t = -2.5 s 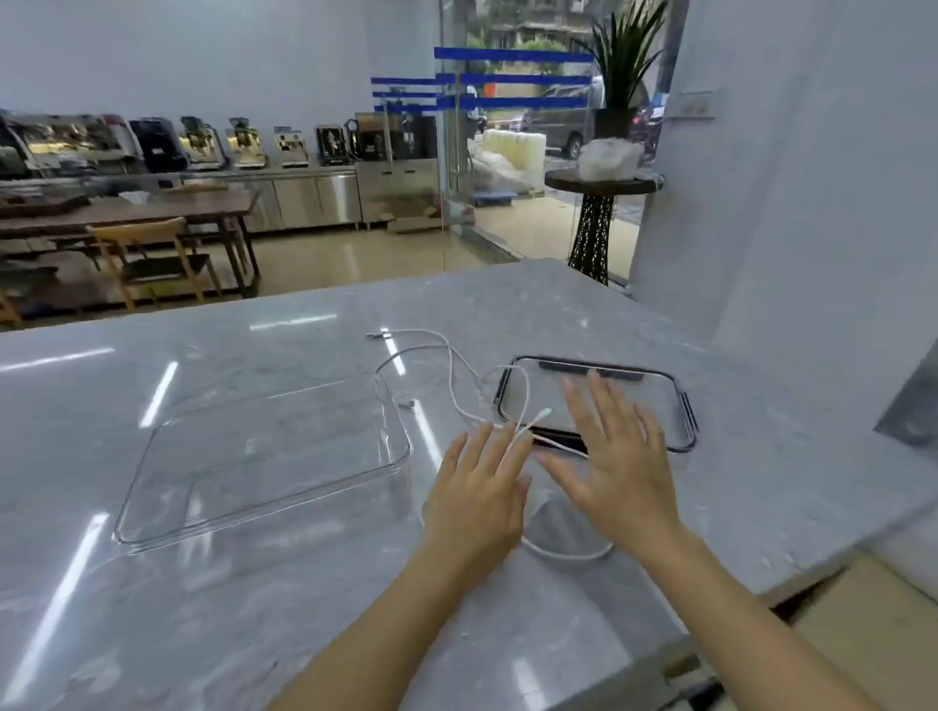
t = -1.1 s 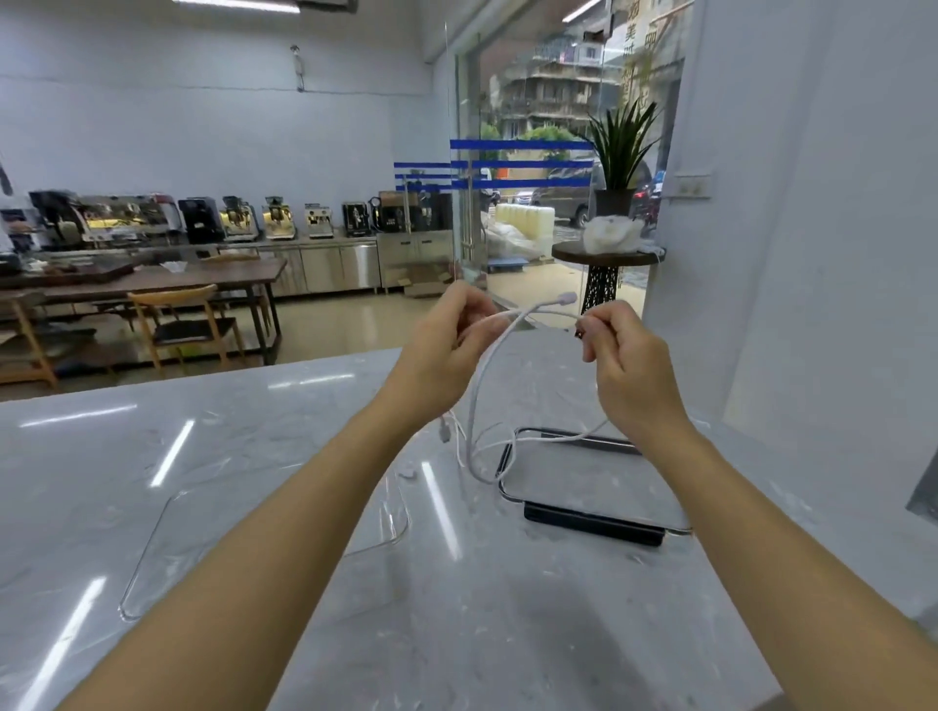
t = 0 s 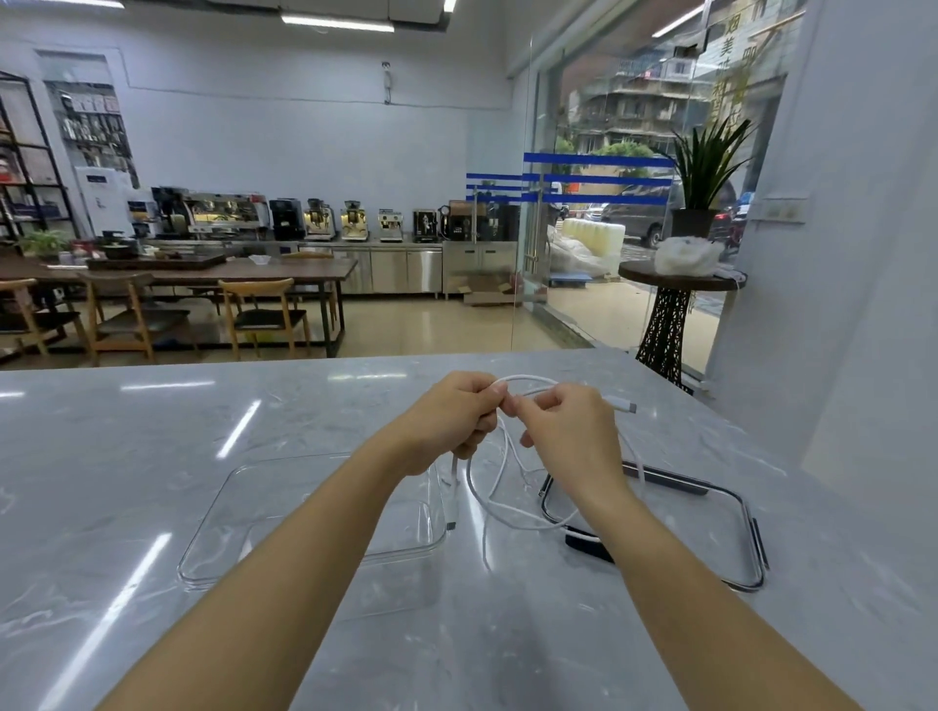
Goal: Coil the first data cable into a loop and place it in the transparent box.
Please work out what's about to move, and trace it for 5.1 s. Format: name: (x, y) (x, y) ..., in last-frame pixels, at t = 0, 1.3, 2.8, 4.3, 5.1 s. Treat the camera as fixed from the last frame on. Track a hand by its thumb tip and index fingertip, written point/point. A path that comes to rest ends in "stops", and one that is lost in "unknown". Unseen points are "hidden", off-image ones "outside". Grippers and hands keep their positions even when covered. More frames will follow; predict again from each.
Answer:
white data cable: (516, 410) (527, 412) (252, 478) (226, 349) (221, 414)
white data cable: (513, 484) (325, 448) stops
left hand: (504, 380)/(511, 412) (494, 375)/(493, 393) (260, 430)/(283, 452) (187, 333)/(189, 355) (211, 369)/(223, 388)
right hand: (509, 386)/(522, 422) (560, 385)/(566, 349) (278, 466)/(286, 473) (360, 343)/(368, 355) (246, 441)/(254, 448)

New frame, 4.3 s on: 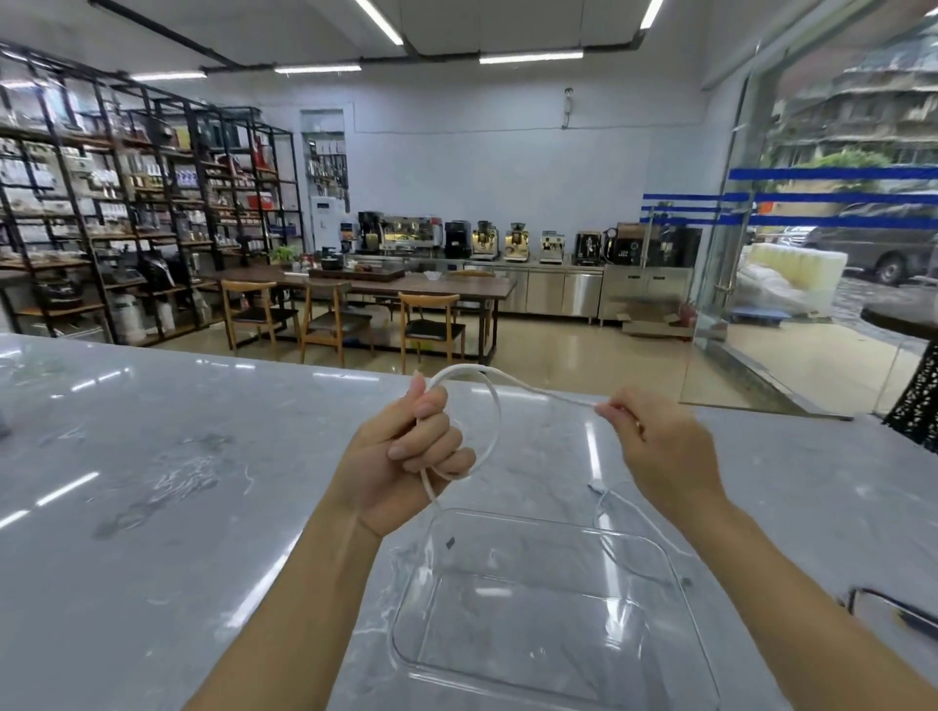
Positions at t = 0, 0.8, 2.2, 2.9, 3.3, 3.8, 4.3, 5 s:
white data cable: (472, 399) (457, 473) (418, 414) (482, 495) (492, 509) (471, 494) (498, 497) (488, 501)
left hand: (439, 377)/(448, 410) (444, 412)/(457, 439) (384, 381)/(397, 399) (479, 449)/(471, 493) (476, 440)/(460, 489) (443, 444)/(423, 478) (474, 445)/(451, 482) (467, 438)/(446, 469)
right hand: (606, 403)/(617, 421) (485, 516)/(485, 519) (539, 487)/(542, 481) (466, 458)/(476, 434) (496, 445)/(494, 471) (531, 460)/(536, 467) (503, 504)/(517, 463) (569, 521)/(595, 574)

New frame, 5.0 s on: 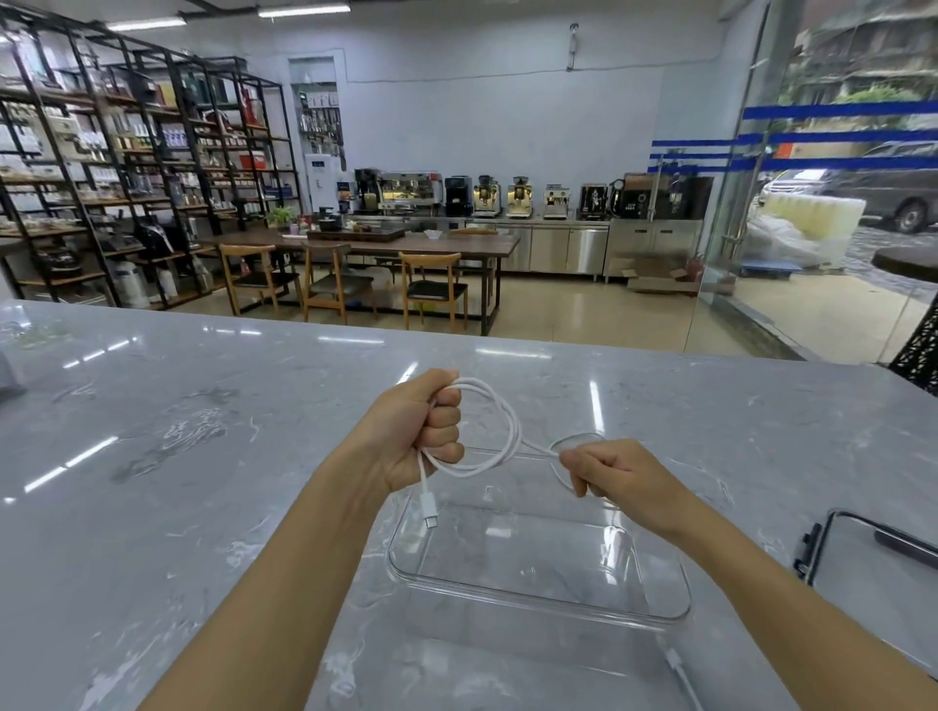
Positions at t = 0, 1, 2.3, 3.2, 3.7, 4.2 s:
white data cable: (476, 430) (542, 477) (530, 462) (554, 462) (576, 481) (559, 491)
left hand: (456, 372)/(434, 399) (524, 458)/(528, 479) (505, 471)/(500, 444) (526, 460)/(538, 452) (548, 457)/(548, 455) (538, 478)/(560, 480)
right hand: (555, 447)/(580, 494) (531, 430)/(524, 444) (555, 456)/(532, 455) (585, 444)/(598, 404) (562, 471)/(560, 457) (583, 453)/(572, 460)

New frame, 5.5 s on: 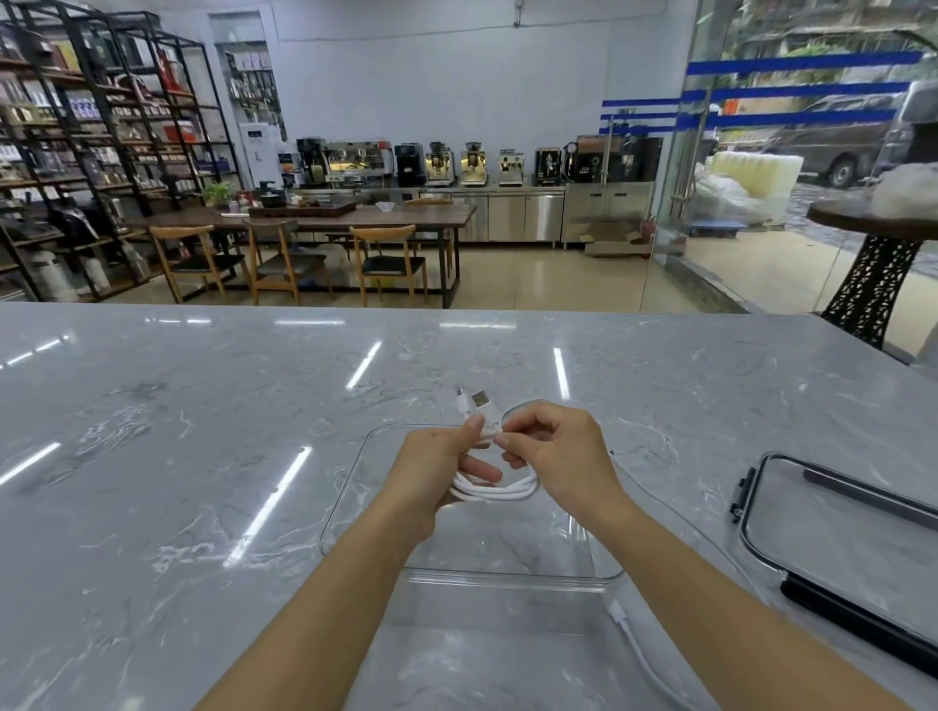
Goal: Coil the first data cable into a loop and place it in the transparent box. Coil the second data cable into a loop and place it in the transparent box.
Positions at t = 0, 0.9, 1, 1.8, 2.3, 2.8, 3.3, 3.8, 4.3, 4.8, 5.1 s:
white data cable: (494, 462) (461, 476) (448, 477) (430, 510) (432, 523) stops
white data cable: (682, 520) (682, 520) (682, 520) (682, 520) (682, 520) (695, 532) (705, 519) (610, 349) (444, 355) (459, 441) (483, 442)
left hand: (484, 416)/(497, 441) (444, 452)/(440, 447) (425, 449)/(427, 439) (430, 489)/(425, 462) (649, 476)/(628, 460) outside/(676, 707) (749, 556)/(765, 615) (476, 310)/(493, 341) (343, 311)/(378, 329) (450, 413)/(459, 457) (442, 394)/(455, 441)
right hand: (496, 438)/(502, 437) (478, 458)/(477, 445) (464, 463)/(467, 449) (449, 481)/(450, 463) (647, 464)/(644, 438) outside (810, 528)/(800, 533) (706, 432)/(732, 431) (566, 463)/(571, 476) (464, 387)/(465, 392) (497, 374)/(488, 398)

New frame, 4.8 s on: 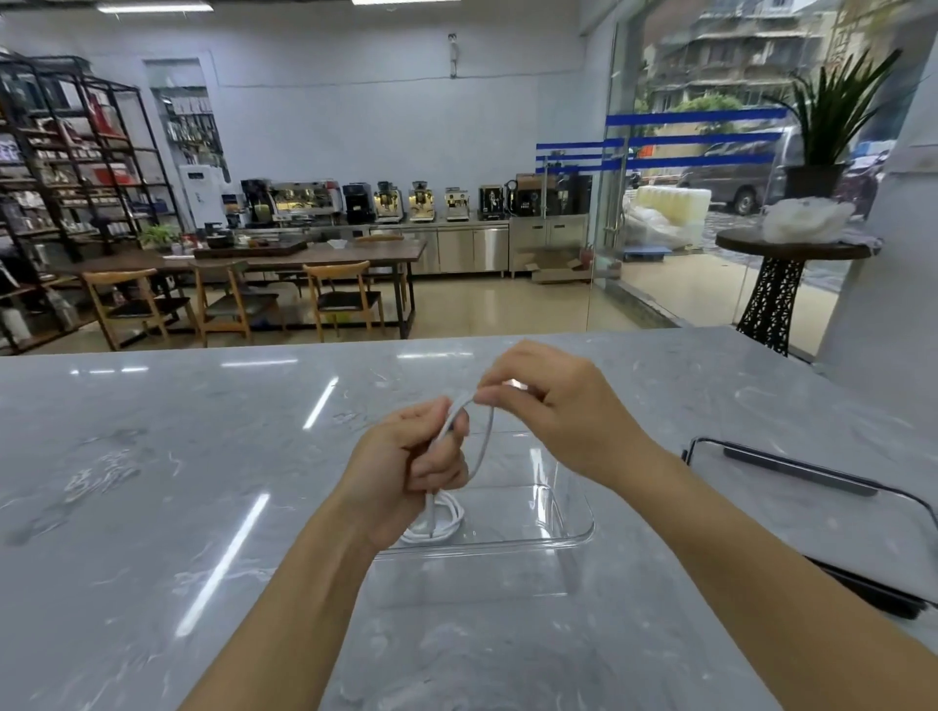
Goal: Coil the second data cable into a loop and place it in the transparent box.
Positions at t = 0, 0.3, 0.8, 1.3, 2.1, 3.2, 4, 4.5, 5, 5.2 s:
white data cable: (469, 428) (488, 427) (390, 336) (329, 345) (477, 437) (337, 349) (488, 425) (453, 396) (471, 408) (473, 412)
left hand: (459, 410)/(471, 439) (455, 394)/(469, 425) (334, 319)/(361, 327) (264, 330)/(280, 339) (470, 418)/(474, 436) (298, 312)/(318, 322) (474, 384)/(479, 402) (425, 345)/(442, 373) (442, 371)/(455, 396) (443, 374)/(456, 402)
right hand: (471, 388)/(469, 394) (490, 379)/(486, 397) (481, 417)/(493, 414) (468, 420)/(472, 432) (479, 378)/(494, 377) (476, 433)/(481, 440) (481, 377)/(469, 367) (493, 395)/(496, 407) (505, 355)/(513, 364) (506, 360)/(516, 371)

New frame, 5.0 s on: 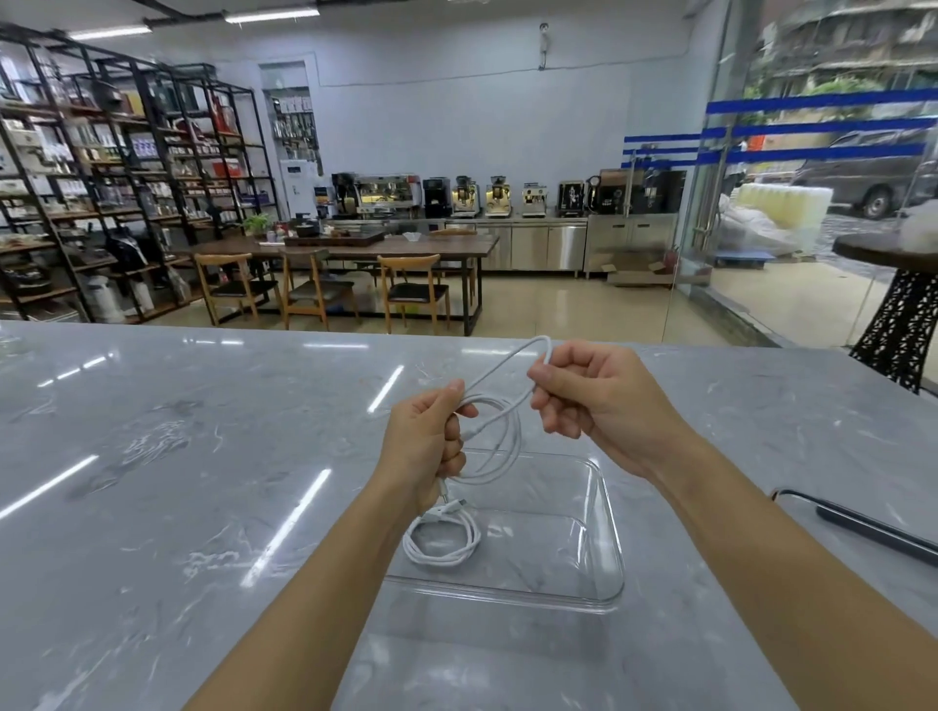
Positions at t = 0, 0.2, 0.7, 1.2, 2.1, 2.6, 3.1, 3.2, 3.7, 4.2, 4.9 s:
white data cable: (491, 425) (494, 430) (519, 439) (464, 418) (523, 476) (515, 489) (499, 477) (491, 460) (506, 495) (513, 514) (513, 513)
left hand: (461, 380)/(473, 410) (462, 383)/(473, 417) (487, 394)/(494, 423) (435, 369)/(443, 397) (473, 439)/(487, 467) (510, 488)/(469, 462) (457, 457)/(454, 453) (469, 442)/(448, 436) (493, 482)/(499, 490) (488, 493)/(497, 507) (494, 483)/(492, 495)
right hand: (529, 370)/(536, 383) (533, 376)/(541, 390) (507, 428)/(516, 392) (513, 442)/(520, 452) (511, 425)/(528, 461) (505, 441)/(519, 471) (498, 448)/(526, 465) (506, 456)/(524, 464) (555, 486)/(531, 491) (524, 500)/(533, 451) (527, 513)/(517, 481)

